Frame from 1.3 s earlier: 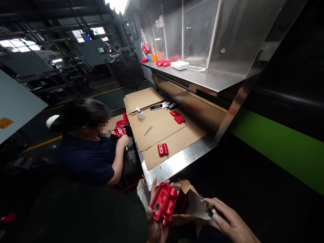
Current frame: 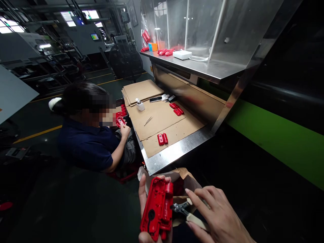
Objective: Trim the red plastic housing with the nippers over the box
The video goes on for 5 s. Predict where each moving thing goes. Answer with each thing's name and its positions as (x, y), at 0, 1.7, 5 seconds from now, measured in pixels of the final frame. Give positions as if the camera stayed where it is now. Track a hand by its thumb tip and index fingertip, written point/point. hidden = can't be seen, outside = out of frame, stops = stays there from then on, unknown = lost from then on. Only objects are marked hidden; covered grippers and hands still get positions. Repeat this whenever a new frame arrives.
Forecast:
cream-handled nippers: (187, 215) (183, 204) (206, 241)
right hand: (191, 217)/(189, 193) (182, 215)/(178, 191) (194, 224)/(201, 230)

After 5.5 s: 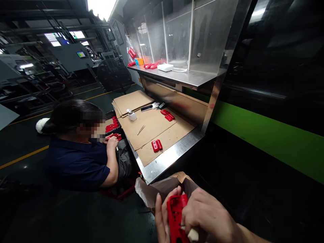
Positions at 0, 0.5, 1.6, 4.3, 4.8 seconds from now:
red plastic housing: hidden (174, 222) (182, 226) (183, 230) (178, 233)
cream-handled nippers: (193, 236) (227, 169) (221, 176) (192, 231) outside
right hand: (197, 238)/(193, 233) (232, 173)/(225, 165) (220, 179)/(216, 166) (194, 237)/(187, 214) outside/(194, 224)

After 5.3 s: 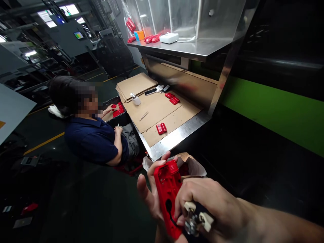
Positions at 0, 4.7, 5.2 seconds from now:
red plastic housing: (170, 197) hidden (193, 183)
cream-handled nippers: (195, 220) hidden (210, 177)

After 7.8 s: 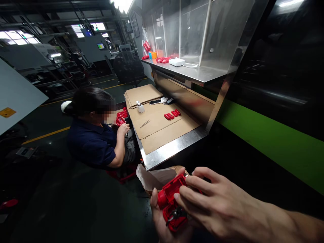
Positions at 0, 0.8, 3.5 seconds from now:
red plastic housing: (174, 202) (179, 208) (165, 210)
cream-handled nippers: (180, 213) (183, 221) (231, 163)
left hand: (161, 187)/(182, 178) (164, 193)/(176, 190) (124, 229)/(158, 177)
right hand: (183, 214)/(181, 200) (188, 217)/(189, 210) (232, 170)/(232, 164)

